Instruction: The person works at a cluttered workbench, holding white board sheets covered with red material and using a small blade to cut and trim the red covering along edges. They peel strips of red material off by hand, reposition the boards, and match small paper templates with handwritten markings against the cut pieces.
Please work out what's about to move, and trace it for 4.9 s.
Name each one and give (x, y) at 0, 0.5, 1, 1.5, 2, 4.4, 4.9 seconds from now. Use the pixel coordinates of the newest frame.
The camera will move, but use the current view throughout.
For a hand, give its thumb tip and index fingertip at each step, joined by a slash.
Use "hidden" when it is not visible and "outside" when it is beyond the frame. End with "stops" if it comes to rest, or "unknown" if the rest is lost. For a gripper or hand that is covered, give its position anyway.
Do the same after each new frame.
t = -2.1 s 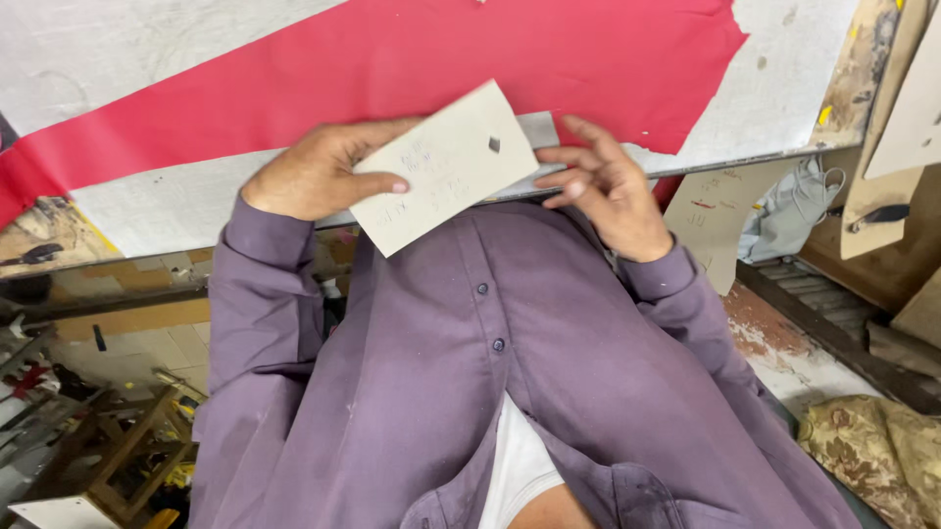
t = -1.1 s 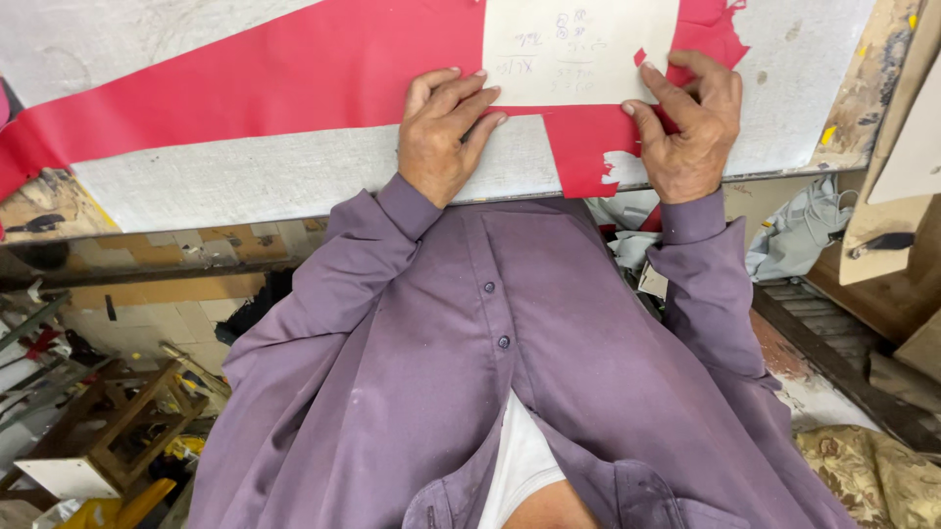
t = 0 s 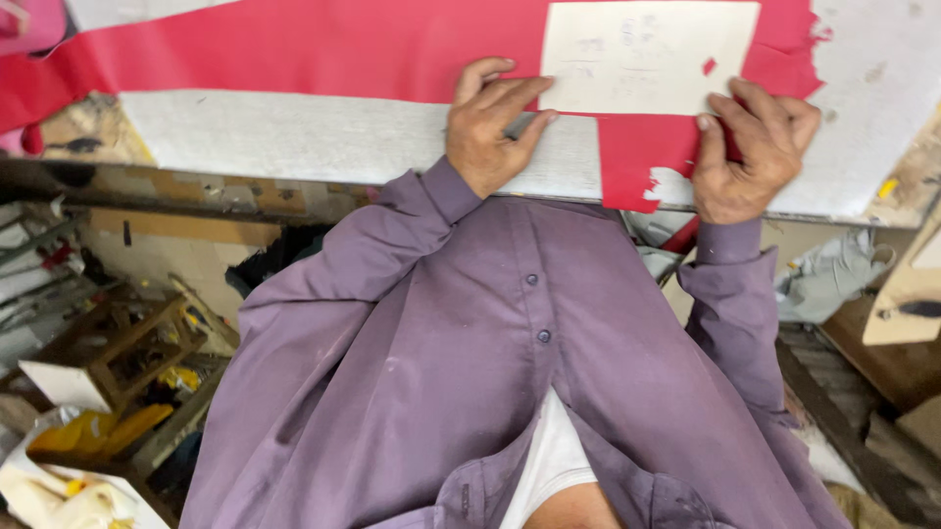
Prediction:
white paper template with diamond hole: (647, 57) (660, 53) (656, 60) (661, 60) (629, 63) hidden hidden
small blue-handled blade: hidden hidden hidden (574, 5) (692, 8) (548, 171) (658, 132)
left hand: (552, 113)/(549, 79) (608, 142)/(621, 96) (608, 195)/(630, 101) stops

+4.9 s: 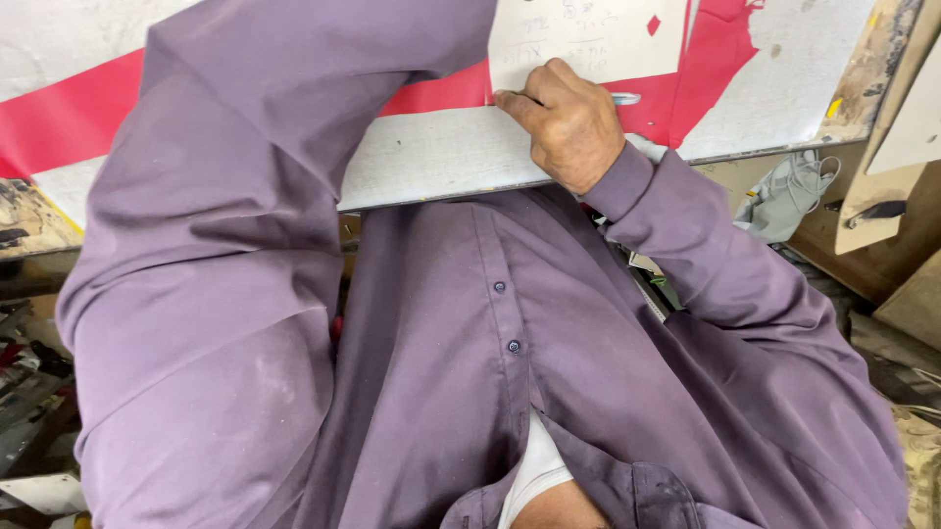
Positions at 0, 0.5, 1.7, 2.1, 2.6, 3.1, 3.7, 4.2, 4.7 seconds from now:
white paper template with diamond hole: hidden (591, 27) (547, 125) (371, 44) (370, 51) (369, 56) (363, 44) (394, 72) (357, 39)
small blue-handled blade: (617, 98) (845, 85) hidden (506, 58) (471, 125) (471, 117) outside outside outside
right hand: (537, 113)/(505, 95) (807, 74)/(783, 57) unknown

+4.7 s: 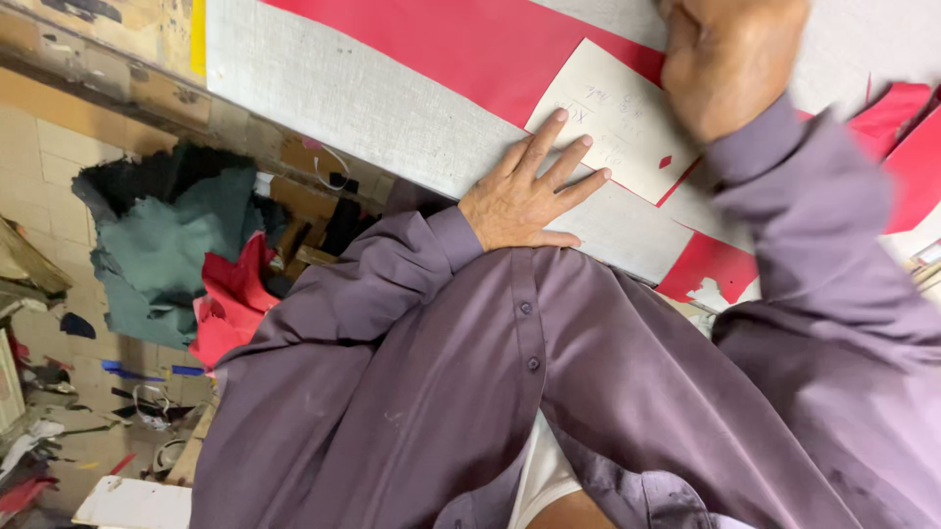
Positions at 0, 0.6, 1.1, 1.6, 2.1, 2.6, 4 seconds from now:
white paper template with diamond hole: (617, 121) (564, 117) (559, 105) (563, 109) (557, 118) (585, 178) (864, 248)
long red leather sheet: (456, 44) (456, 44) (456, 44) (456, 44) (456, 44) (456, 44) (383, 48)
small blue-handled blade: (665, 69) (705, 112) (664, 160) (591, 243) (827, 256) hidden (789, 229)
red leather rectangle: hidden hidden hidden hidden (618, 154) (647, 199) hidden
long ragged red leather offcut: hidden hidden hidden hidden hidden (855, 190) (764, 158)
pointed red leather scrap: (811, 263) (811, 263) (811, 263) (811, 263) (811, 263) (811, 263) (770, 262)
left hand: (577, 248)/(607, 172) (558, 239)/(585, 172) (588, 166)/(643, 127) (579, 158)/(639, 109) (593, 154)/(642, 122) (655, 201)/(719, 223) (570, 109)/(562, 72)
right hand: (689, 19)/(675, 9) (682, 153)/(674, 128) (657, 164)/(681, 152) (592, 234)/(608, 214) (807, 225)/(837, 225) unknown

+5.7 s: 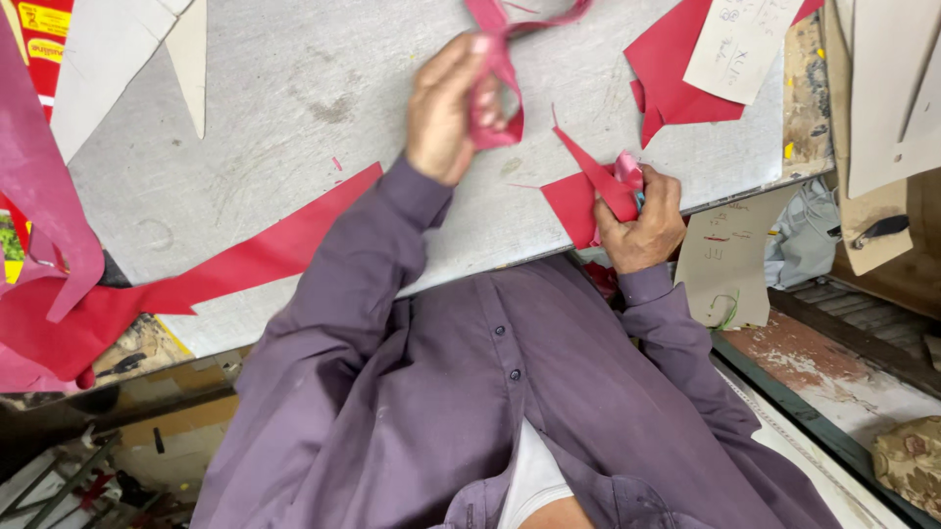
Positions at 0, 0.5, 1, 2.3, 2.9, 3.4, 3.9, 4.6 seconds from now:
small blue-handled blade: (640, 195) (577, 44) (607, 275) (738, 69) (932, 58) outside outside (918, 144)
long ragged red leather offcut: (497, 66) hidden hidden (432, 123) (449, 124) stops
squarish notched red leather scrap: (578, 207) (532, 119) (650, 335) hidden hidden hidden hidden hidden
pointed red leather scrap: (600, 173) (530, 62) hidden hidden hidden hidden hidden hidden
stack of long white cardboard templates: (894, 88) (894, 88) (894, 88) (894, 88) (914, 41) (937, 69) (921, 93) (798, 93)
right hand: (600, 195)/(637, 167) (555, 78)/(557, 49) (607, 319)/(607, 271) (694, 68)/(741, 42) (850, 82)/outside (892, 79)/outside outside (894, 131)/(850, 95)

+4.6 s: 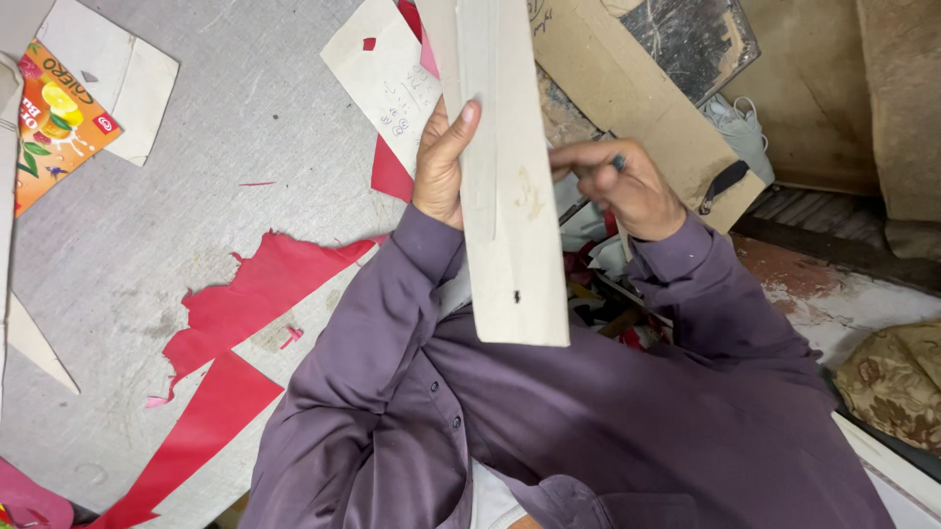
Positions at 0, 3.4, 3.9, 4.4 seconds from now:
stack of long white cardboard templates: (503, 154) (427, 146) (409, 149) (475, 141)
left hand: (473, 108)/(484, 70) (344, 33)/(404, 1) (349, 35)/(403, 24) (394, 44)/(436, 12)

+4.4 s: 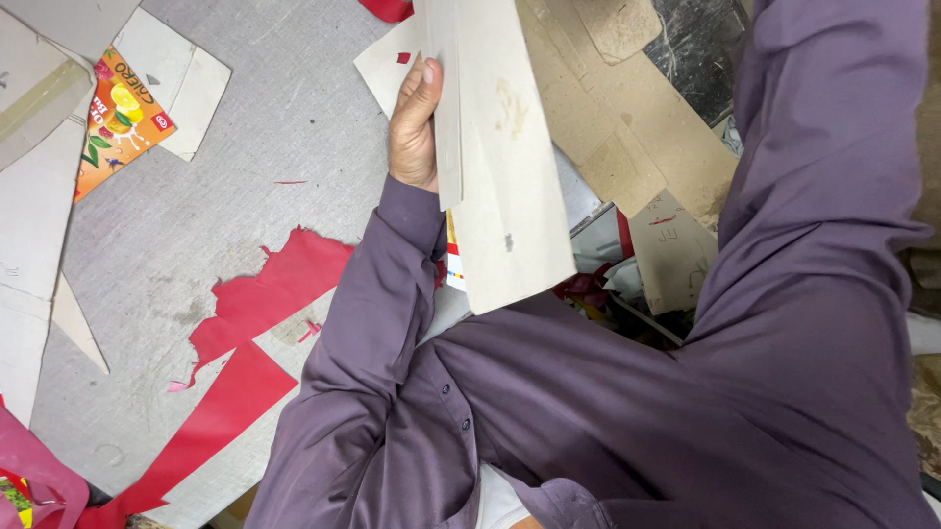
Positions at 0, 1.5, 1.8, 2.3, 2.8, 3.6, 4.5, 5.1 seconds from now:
long red leather sheet: (206, 426) (206, 426) (206, 426) (228, 420) (242, 412) (291, 308) (264, 340) (196, 430)
small blue-handled blade: hidden (443, 227) (385, 321) (431, 369) (292, 349) (364, 203) (257, 351) (241, 334)
long ragged red leather offcut: (276, 291) (235, 340) (235, 390) (352, 430) hidden hidden hidden hidden
stack of long white cardboard templates: (497, 147) (547, 229) hidden hidden hidden hidden hidden hidden
left hand: (428, 57)/(467, 29) (234, 328)/(231, 337) (327, 359)/(327, 348) (157, 501)/(124, 496) (176, 483)/(148, 487) (194, 409)/(180, 411) (218, 358)/(214, 374) (233, 386)/(216, 389)

